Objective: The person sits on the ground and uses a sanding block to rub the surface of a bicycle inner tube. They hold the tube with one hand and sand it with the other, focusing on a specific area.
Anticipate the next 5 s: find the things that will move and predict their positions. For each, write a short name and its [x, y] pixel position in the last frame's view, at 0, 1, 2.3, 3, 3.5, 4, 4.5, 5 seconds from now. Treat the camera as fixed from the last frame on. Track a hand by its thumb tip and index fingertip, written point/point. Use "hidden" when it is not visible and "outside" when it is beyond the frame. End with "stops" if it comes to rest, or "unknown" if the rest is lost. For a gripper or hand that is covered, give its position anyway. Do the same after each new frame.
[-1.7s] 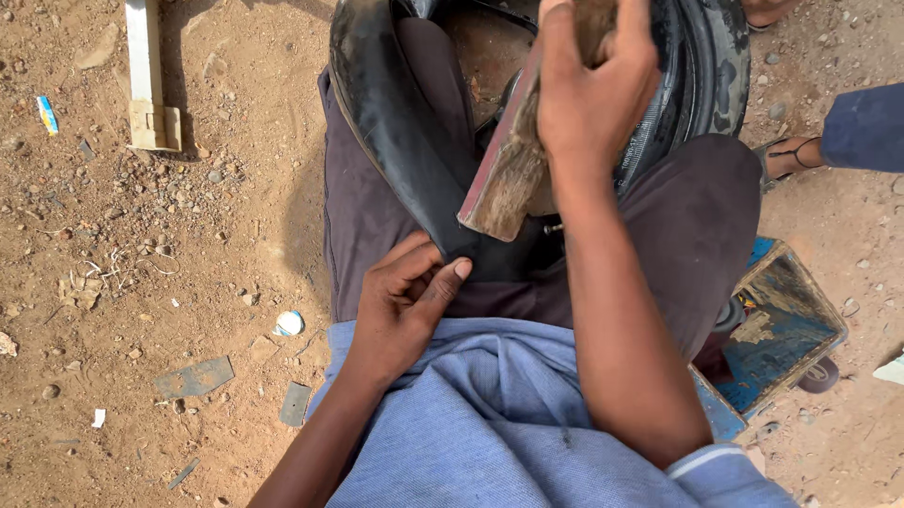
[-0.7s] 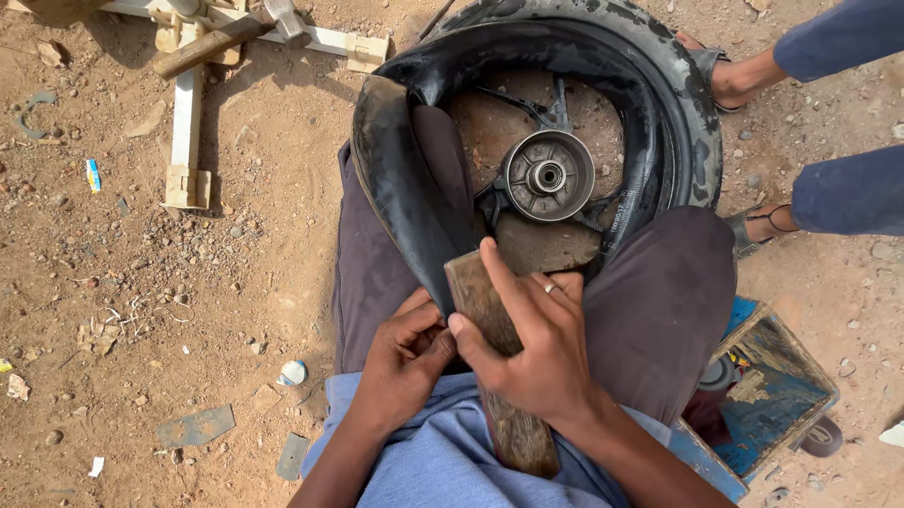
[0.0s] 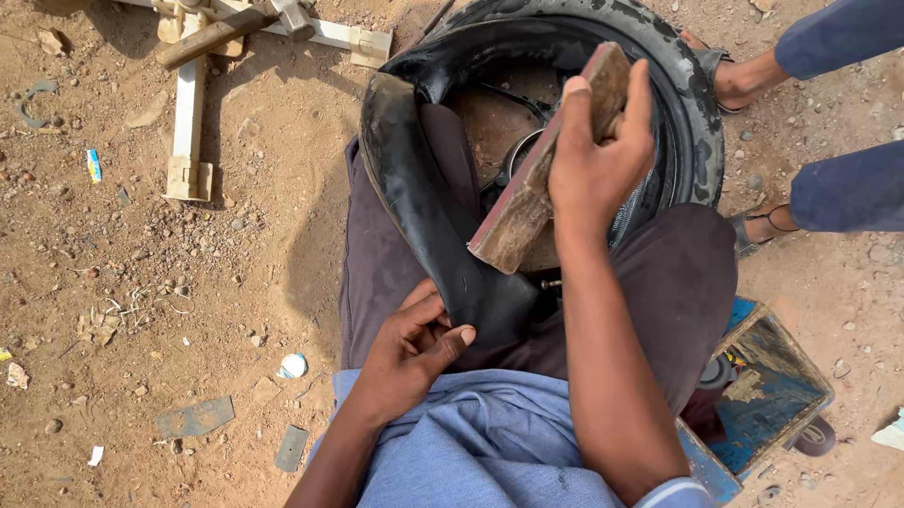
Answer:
wooden sanding block with red sandpaper: [544, 162] [509, 325] [509, 324] [516, 183] [539, 167] [545, 236] [516, 322] [500, 333]
black rubber inner tube: [424, 226] [418, 209] [417, 209] [437, 209] [431, 205] [436, 205] [426, 201] [428, 192]
left hand: [468, 338]/[457, 332] [471, 330]/[476, 288] [472, 322]/[476, 278] [470, 325]/[477, 277] [469, 325]/[471, 268] [472, 319]/[478, 278] [467, 317]/[480, 284] [463, 320]/[480, 286]
right hand: [533, 124]/[584, 81] [483, 228]/[525, 150] [486, 229]/[530, 164] [523, 129]/[573, 101] [517, 135]/[574, 89] [529, 176]/[576, 119] [508, 171]/[555, 109] [460, 242]/[499, 170]

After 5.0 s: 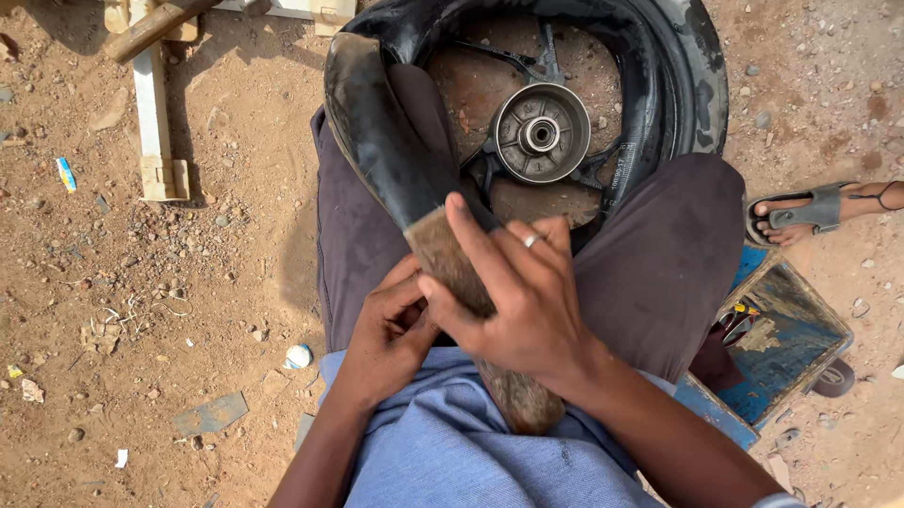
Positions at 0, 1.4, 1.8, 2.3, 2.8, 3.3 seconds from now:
wooden sanding block with red sandpaper: [483, 322] [471, 242] [495, 293] [479, 222] [486, 159] [505, 96]
left hand: [448, 307]/[463, 268] [458, 310]/[467, 297] [460, 307]/[458, 304] [462, 308]/[461, 304] [464, 308]/[458, 299] [459, 307]/[459, 286]
right hand: [431, 224]/[465, 137] [436, 177]/[481, 105] [445, 200]/[485, 125] [454, 159]/[504, 95] [481, 95]/[538, 42] [495, 20]/outside

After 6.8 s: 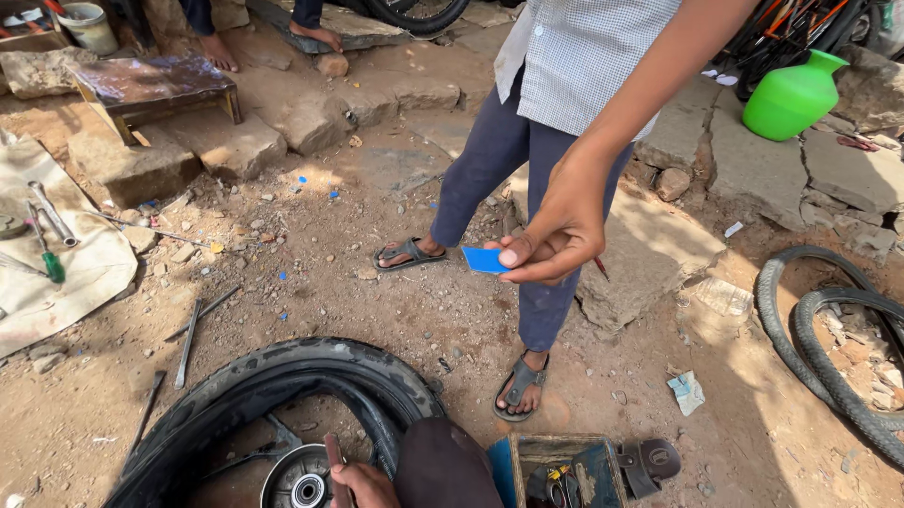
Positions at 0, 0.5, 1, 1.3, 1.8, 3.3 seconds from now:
wooden sanding block with red sandpaper: [338, 473] outside [413, 472] outside outside hidden
right hand: [340, 460]/[328, 467] [334, 472]/[324, 481] [393, 426]/[367, 413] outside outside/[202, 478] unknown

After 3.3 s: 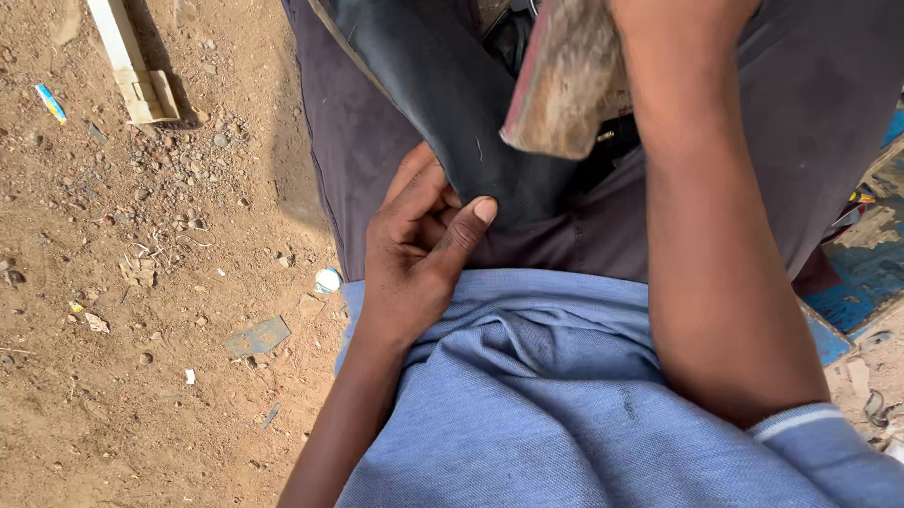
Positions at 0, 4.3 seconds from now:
black rubber inner tube: [424, 71] [400, 75]

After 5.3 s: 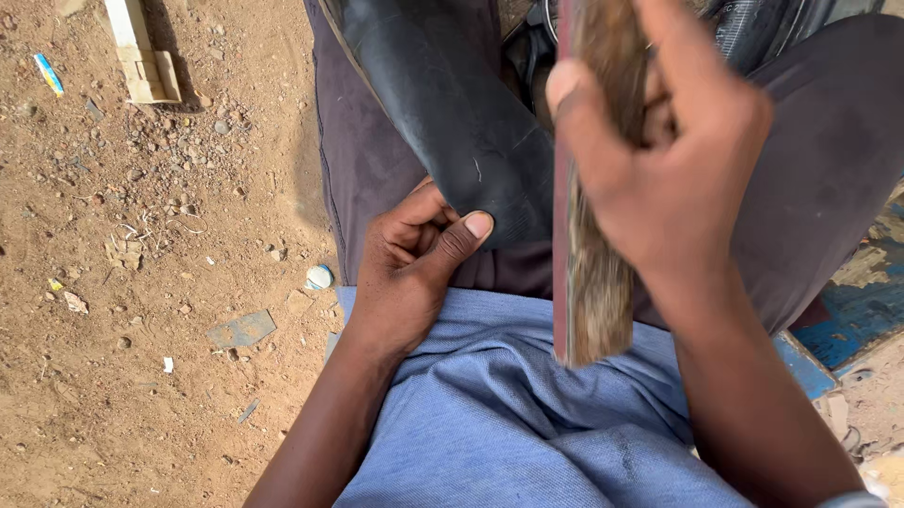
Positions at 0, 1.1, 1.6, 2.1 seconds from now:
wooden sanding block with red sandpaper: [593, 169] [531, 164] hidden hidden
left hand: [484, 227]/[498, 207] [505, 234]/[519, 207] [509, 230]/[509, 224] [503, 227]/[517, 199]
right hand: [567, 39]/outside [491, 78]/[536, 46] unknown

